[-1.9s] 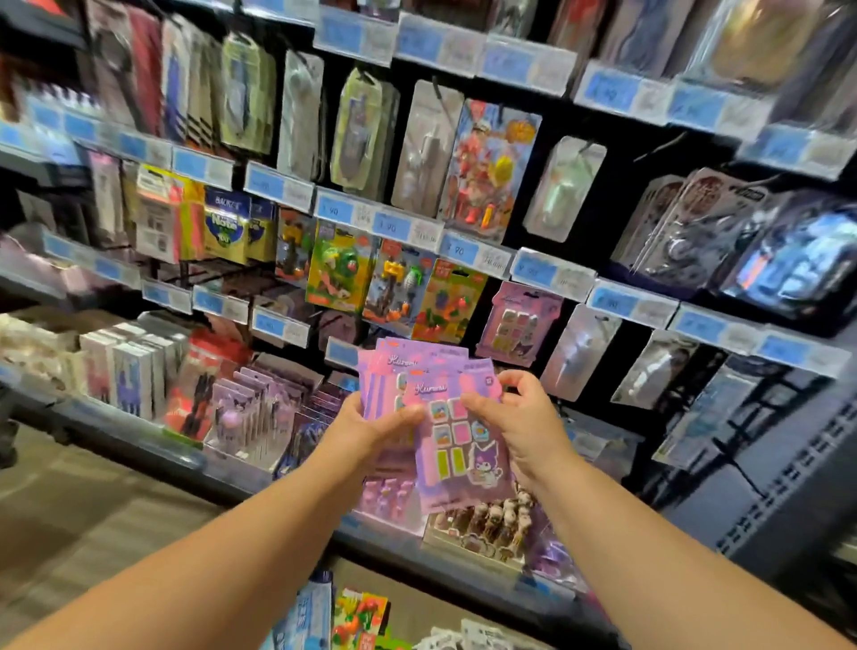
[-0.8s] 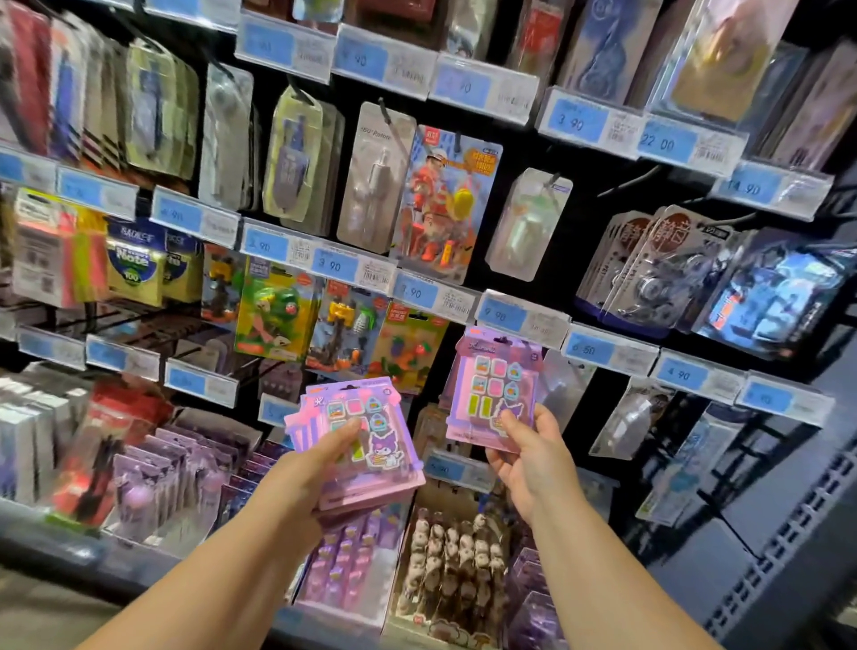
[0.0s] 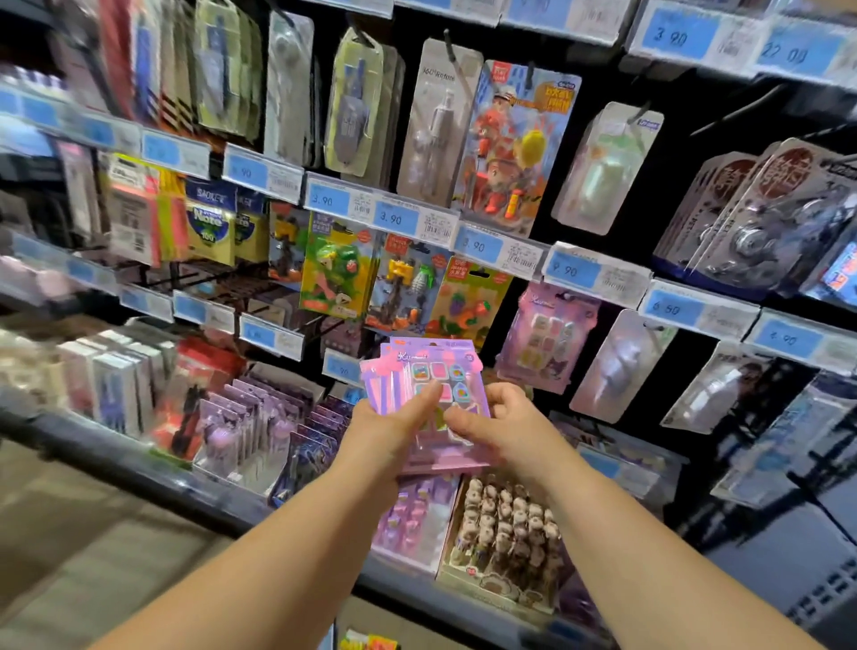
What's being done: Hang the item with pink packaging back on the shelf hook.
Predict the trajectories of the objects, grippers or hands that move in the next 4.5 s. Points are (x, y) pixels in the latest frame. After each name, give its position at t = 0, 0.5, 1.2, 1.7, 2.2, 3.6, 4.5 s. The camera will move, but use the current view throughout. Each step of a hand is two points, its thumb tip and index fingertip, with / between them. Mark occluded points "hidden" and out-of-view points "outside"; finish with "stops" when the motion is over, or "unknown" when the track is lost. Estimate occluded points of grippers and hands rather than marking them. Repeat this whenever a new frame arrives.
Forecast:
pink Kuromi eraser pack: (439, 399) (502, 378) (557, 354) (555, 334) (538, 333) hidden hidden
pink Kuromi eraser pack: hidden (417, 416) (429, 407) (442, 405) (453, 408) (546, 334) (546, 334)
pink Kuromi eraser pack: hidden (363, 397) (376, 390) (387, 385) (390, 393) (461, 423) (472, 408)
left hand: (448, 381)/(437, 389) (425, 396)/(422, 409) (435, 391)/(428, 401) (437, 400)/(432, 411) (452, 408)/(443, 396) (455, 439)/(459, 411) (456, 396)/(455, 392)
right hand: (436, 414)/(456, 399) (512, 384)/(513, 384) (570, 374)/(575, 362) (566, 358)/(590, 359) (455, 420)/(457, 400) (478, 366)/(488, 349) (492, 434)/(504, 396)

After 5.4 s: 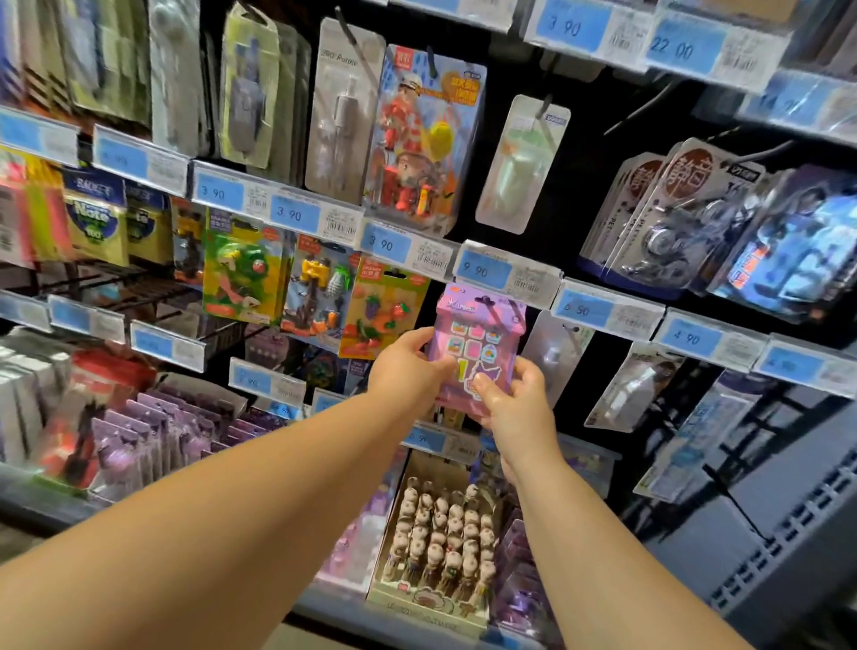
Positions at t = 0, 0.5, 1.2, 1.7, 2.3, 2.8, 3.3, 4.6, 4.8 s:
pink Kuromi eraser pack: (475, 350) (435, 357) stops
pink Kuromi eraser pack: hidden outside outside outside outside outside outside (177, 522) (183, 484)
pink Kuromi eraser pack: hidden hidden hidden outside outside outside outside (211, 499) (202, 455)
pink Kuromi eraser pack: hidden hidden outside outside outside outside outside (156, 507) (154, 493)
left hand: (454, 345)/(431, 320) (405, 409)/(389, 394) outside outside outside outside outside (161, 445)/(230, 498) (240, 515)/(254, 521)
right hand: (480, 370)/(498, 353) (424, 409)/(425, 408) outside outside outside outside outside/(350, 632) (300, 428)/(322, 416) (291, 406)/(336, 401)

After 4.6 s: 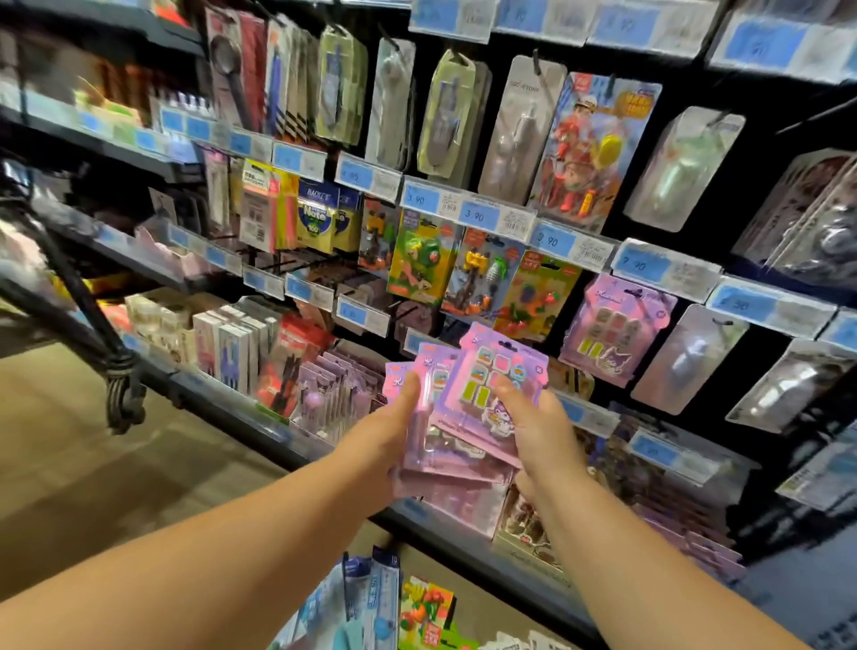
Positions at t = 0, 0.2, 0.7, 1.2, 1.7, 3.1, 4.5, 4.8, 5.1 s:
pink Kuromi eraser pack: (491, 393) (490, 379) (477, 374) (569, 340) (620, 341) (623, 320) (628, 285) hidden hidden
pink Kuromi eraser pack: (439, 409) (435, 379) (426, 372) (462, 377) (478, 385) (485, 383) (626, 349) (631, 335) (624, 328)
pink Kuromi eraser pack: (404, 409) (407, 398) (399, 392) (420, 381) (436, 382) (440, 381) (502, 380) (510, 380) (522, 377)
left hand: (423, 365)/(436, 416) (460, 422)/(467, 428) (453, 401)/(448, 403) (469, 389)/(455, 382) (483, 392)/(474, 385) (487, 394)/(476, 388) (498, 399)/(499, 384) (509, 385)/(507, 371) (518, 378)/(519, 366)
right hand: (493, 371)/(499, 368) (492, 353)/(504, 359) (471, 386)/(485, 368) (562, 367)/(569, 362) (619, 361)/(630, 352) (609, 359)/(644, 366) (632, 361)/(633, 350) (640, 350)/(641, 337) (636, 337)/(648, 350)

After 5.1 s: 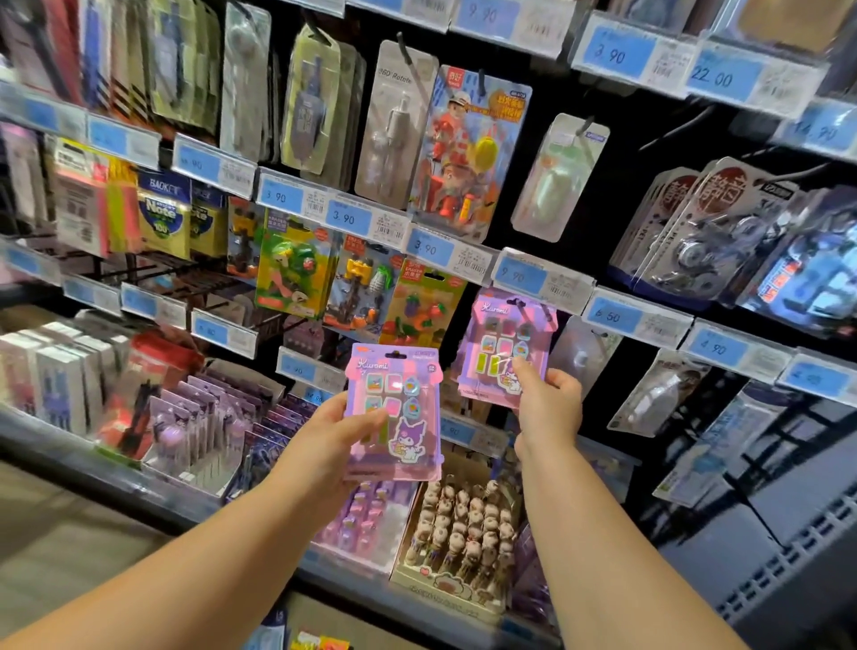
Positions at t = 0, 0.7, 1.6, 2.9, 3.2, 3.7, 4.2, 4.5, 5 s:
pink Kuromi eraser pack: (394, 411) (394, 405) (508, 356) (504, 344) stops
left hand: (391, 412)/(395, 397) (387, 406)/(384, 383) (485, 366)/(463, 345) (482, 353)/(454, 332) (468, 365)/(447, 339) outside outside outside outside
right hand: (520, 357)/(532, 370) (405, 423)/(418, 396) (513, 369)/(530, 357) (515, 361)/(521, 379) (514, 385)/(523, 402) outside outside outside outside

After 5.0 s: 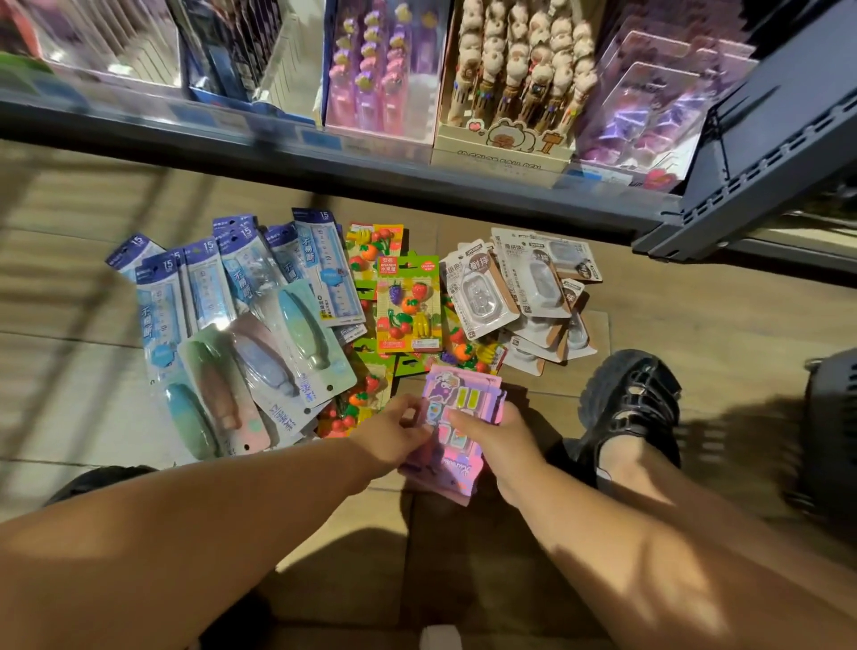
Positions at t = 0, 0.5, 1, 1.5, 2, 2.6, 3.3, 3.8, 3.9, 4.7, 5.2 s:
pink Kuromi eraser pack: (453, 429) (436, 268) outside outside hidden hidden hidden hidden hidden outside outside
pink Kuromi eraser pack: (435, 469) (437, 325) outside hidden hidden hidden hidden outside outside hidden hidden
left hand: (428, 424)/(428, 406) (414, 276)/(391, 260) outside outside outside unknown
right hand: (442, 419)/(457, 404) (441, 257)/(468, 243) outside outside outside outside outside outside outside outside outside

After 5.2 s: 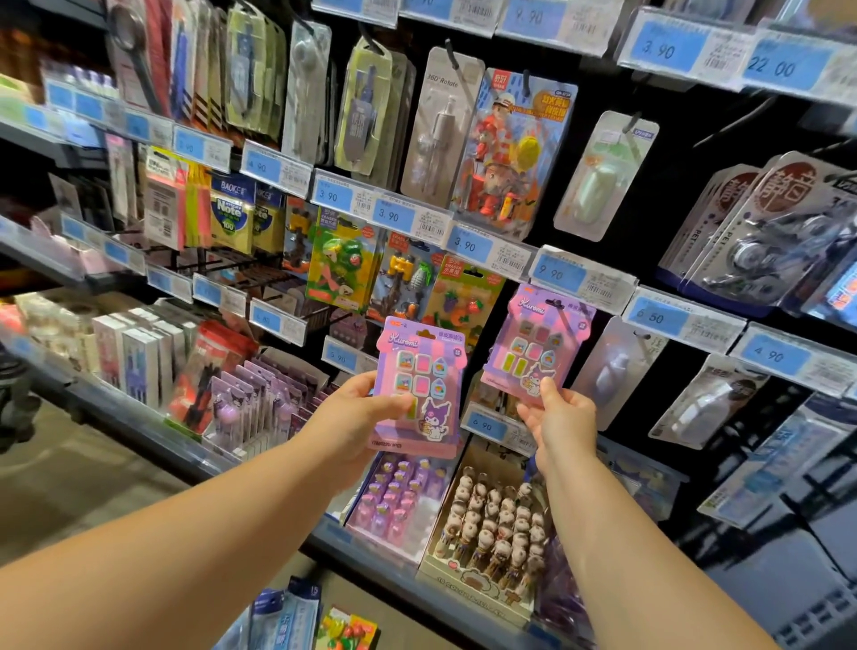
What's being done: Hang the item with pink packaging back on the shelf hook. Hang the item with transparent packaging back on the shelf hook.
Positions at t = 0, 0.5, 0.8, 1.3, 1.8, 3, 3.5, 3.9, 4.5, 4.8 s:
pink Kuromi eraser pack: (418, 387) (429, 387) (464, 383) (545, 359) (545, 351) (539, 336) (539, 336) hidden hidden hidden
left hand: (412, 401)/(414, 379) (419, 402)/(423, 382) (451, 391)/(442, 384) (517, 362)/(499, 355) (518, 352)/(499, 343) (496, 427)/(488, 413) outside outside outside outside
right hand: (546, 380)/(550, 387) (462, 377)/(457, 386) (472, 391)/(470, 373) (545, 365)/(548, 352) (544, 362)/(557, 350) (531, 423)/(537, 441) (478, 637)/outside outside outside outside

